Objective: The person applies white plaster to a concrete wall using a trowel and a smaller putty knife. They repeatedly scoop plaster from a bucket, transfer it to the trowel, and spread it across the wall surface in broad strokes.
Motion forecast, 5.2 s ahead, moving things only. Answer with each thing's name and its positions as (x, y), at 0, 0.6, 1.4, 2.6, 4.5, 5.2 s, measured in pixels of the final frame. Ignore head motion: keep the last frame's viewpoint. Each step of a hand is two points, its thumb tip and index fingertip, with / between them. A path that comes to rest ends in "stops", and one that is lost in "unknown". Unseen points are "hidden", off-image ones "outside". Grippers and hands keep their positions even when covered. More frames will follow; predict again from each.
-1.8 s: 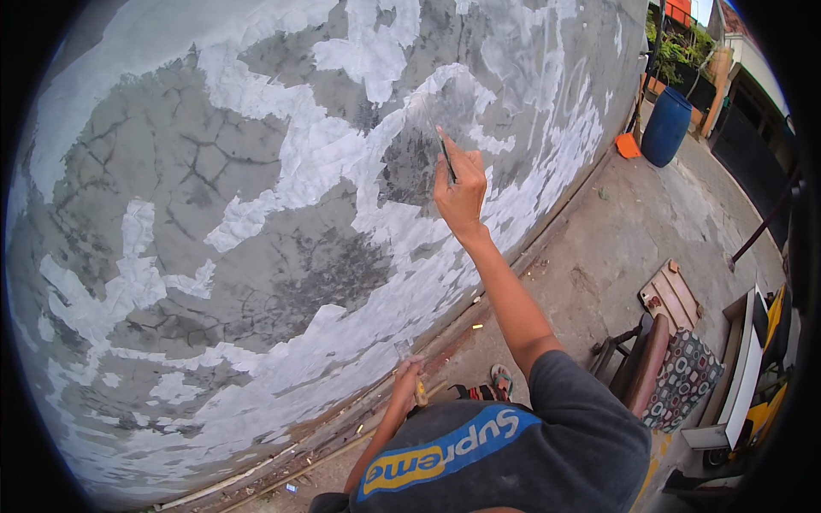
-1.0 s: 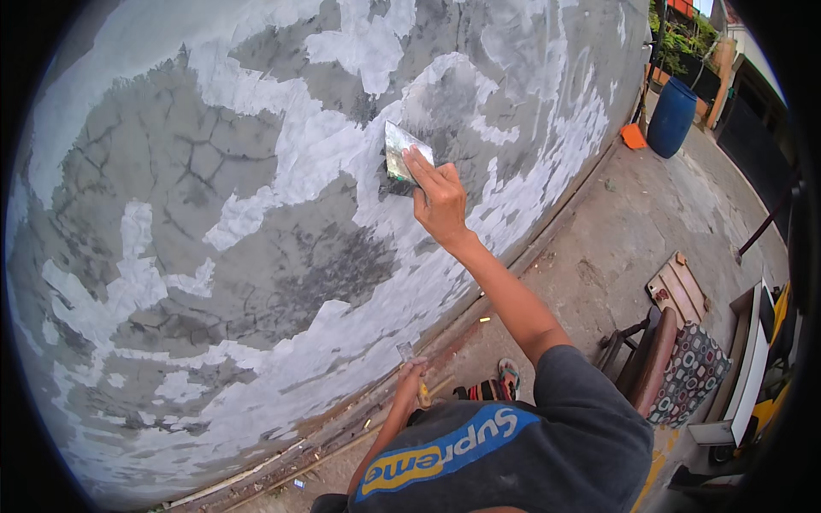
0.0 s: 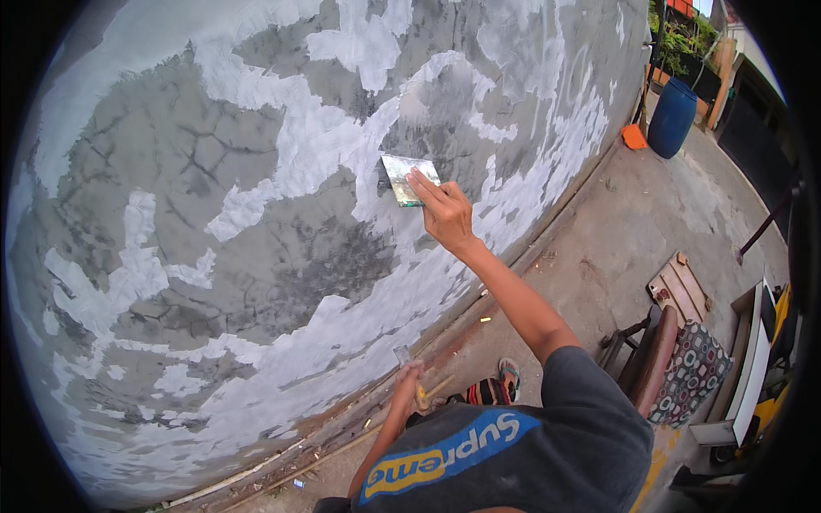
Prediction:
wide rectangular metal trowel: (410, 180) (425, 127) (445, 296) (527, 374) (539, 384) (535, 387)
small yellow-handled putty knife: (410, 372) (410, 370) (430, 341) (606, 394) (596, 395) (596, 402)
left hand: (417, 369)/(422, 363) (418, 368)/(423, 362) (442, 338)/(433, 325) (537, 393)/(523, 371) (544, 404)/(539, 390) (538, 406)/(533, 390)
right hand: (431, 193)/(412, 169) (452, 153)/(429, 126) (448, 305)/(450, 300) (612, 409)/(612, 392) (601, 407)/(600, 393) (601, 412)/(600, 398)

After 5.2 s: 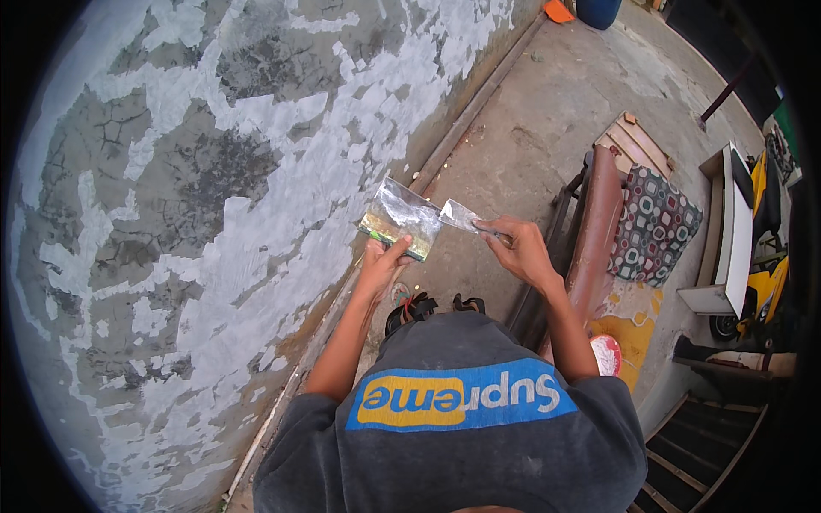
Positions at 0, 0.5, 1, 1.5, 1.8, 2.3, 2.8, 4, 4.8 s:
wide rectangular metal trowel: (403, 219) (428, 236) (422, 235) (435, 248) (391, 222) (403, 227) (421, 275) (342, 276) (335, 293)
small yellow-handled putty knife: (475, 224) (451, 198) (454, 212) (445, 213) (474, 228) (469, 223) (488, 246) (407, 122) (359, 61)
left hand: (408, 236)/(407, 224) (431, 259)/(427, 247) (423, 259)/(417, 255) (427, 263)/(417, 270) (383, 240)/(391, 205) (391, 243)/(404, 211) (418, 278)/(418, 268) (345, 281)/(341, 277) (335, 295)/(328, 290)
right hand: (487, 235)/(479, 219) (464, 216)/(456, 198) (467, 230)/(461, 214) (461, 227)/(456, 210) (483, 240)/(479, 223) (471, 243)/(475, 216) (495, 250)/(489, 233) (411, 122)/(406, 118) (365, 69)/(362, 59)

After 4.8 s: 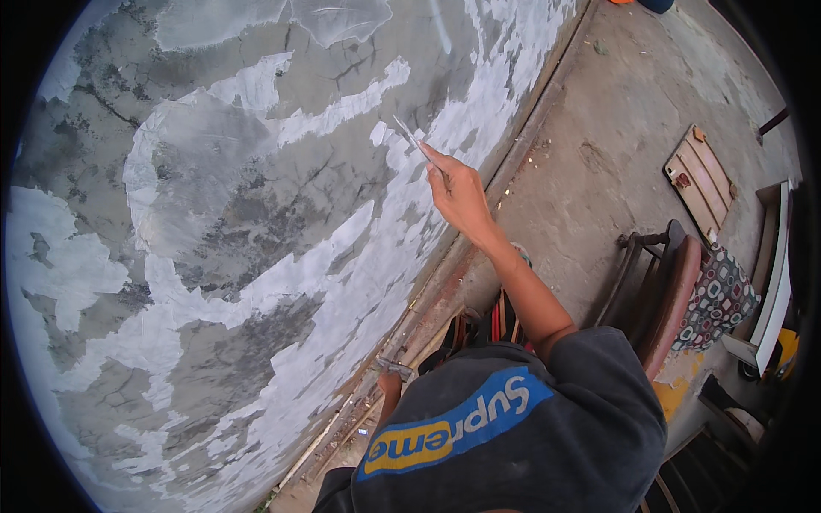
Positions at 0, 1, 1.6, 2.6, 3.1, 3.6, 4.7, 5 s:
small yellow-handled putty knife: (421, 149) (446, 112) (449, 104) (449, 123) (431, 110) (429, 99) (415, 121) (420, 105)
right hand: (433, 168)/(426, 144) (447, 127)/(445, 109) (450, 126)/(448, 103) (453, 142)/(449, 121) (432, 128)/(429, 109) (427, 117)/(428, 98) (423, 139)/(418, 114) (412, 129)/(418, 103)

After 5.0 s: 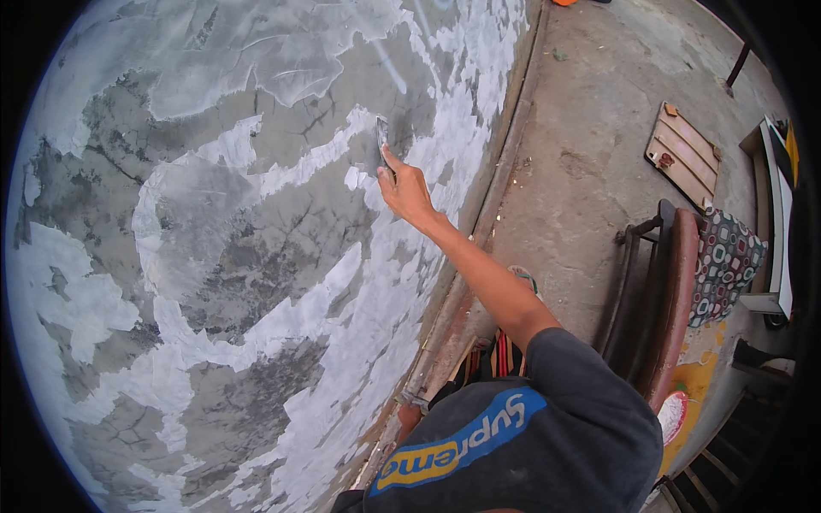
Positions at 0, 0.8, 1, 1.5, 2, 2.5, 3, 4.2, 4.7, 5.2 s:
wide rectangular metal trowel: (413, 400) (415, 396) (413, 402) (410, 404) (411, 390) (413, 398) (415, 399) (419, 393) (445, 335) (557, 348)
small yellow-handled putty knife: (385, 149) (411, 158) (398, 156) (390, 137) (407, 128) (406, 133) (398, 136) (420, 237) (524, 325) (595, 369)
left hand: (417, 404)/(412, 396) (418, 400)/(412, 394) (417, 407)/(411, 401) (413, 409)/(407, 401) (416, 396)/(410, 388) (417, 402)/(411, 394) (418, 403)/(410, 395) (420, 398)/(417, 392) (437, 338)/(426, 317) (545, 353)/(551, 332)
right hand: (382, 172)/(384, 148) (414, 176)/(406, 156) (405, 175)/(398, 155) (387, 164)/(389, 136) (415, 150)/(406, 127) (408, 154)/(406, 132) (398, 159)/(398, 134) (422, 241)/(407, 226) (538, 328)/(521, 322) (602, 387)/(601, 370)

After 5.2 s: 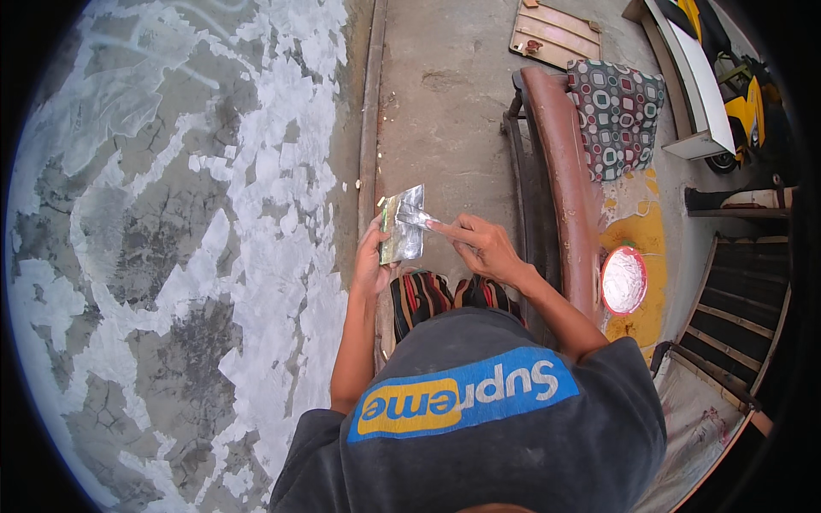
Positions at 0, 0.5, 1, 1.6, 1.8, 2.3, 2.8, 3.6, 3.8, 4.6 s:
wide rectangular metal trowel: (402, 224) (468, 188) (474, 215) (466, 265) (459, 274) (435, 263) (440, 282) (472, 281) (466, 268) (420, 264)
small yellow-handled putty knife: (431, 224) (538, 272) (542, 204) (547, 251) (549, 281) (537, 224) (523, 263) (543, 263) (530, 265) (501, 208)
left hand: (387, 232)/(392, 214) (466, 178)/(456, 161) (470, 210)/(474, 195) (459, 262)/(466, 231) (444, 283)/(460, 252) (421, 278)/(452, 247) (436, 274)/(454, 258) (477, 274)/(467, 249) (469, 261)/(467, 248) (409, 258)/(398, 242)
right hand: (458, 243)/(432, 222) (555, 275)/(541, 257) (557, 229)/(547, 208) (559, 254)/(550, 271) (558, 273)/(555, 288) (554, 231)/(553, 238) (539, 259)/(538, 249) (554, 262)/(560, 252) (537, 264)/(549, 257) (507, 212)/(506, 206)

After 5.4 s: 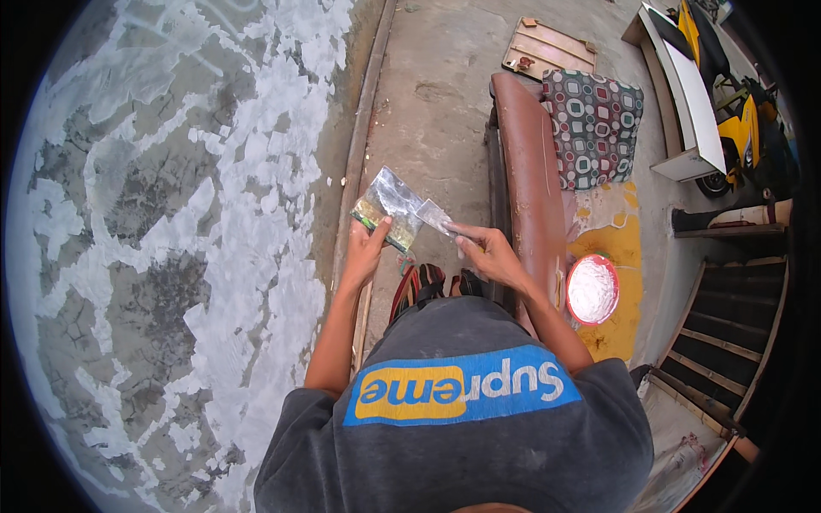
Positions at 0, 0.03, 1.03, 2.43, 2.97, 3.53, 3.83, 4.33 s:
wide rectangular metal trowel: (389, 210) (390, 211) (367, 207) (367, 227) (361, 233) (369, 241) (377, 245) (360, 209)
small yellow-handled putty knife: (448, 227) (449, 228) (442, 207) (436, 216) (442, 212) (434, 243) (424, 240) (480, 221)
left hand: (387, 217)/(377, 202) (387, 218)/(378, 202) (368, 211)/(357, 198) (351, 223)/(351, 206) (347, 227)/(358, 201) (356, 231)/(371, 203) (357, 231)/(372, 204) (354, 241)/(352, 246)
right hand: (461, 244)/(449, 228) (461, 243)/(449, 227) (455, 225)/(441, 208) (448, 232)/(434, 212) (470, 227)/(440, 214) (436, 242)/(450, 264) (433, 235)/(443, 259) (482, 228)/(464, 220)

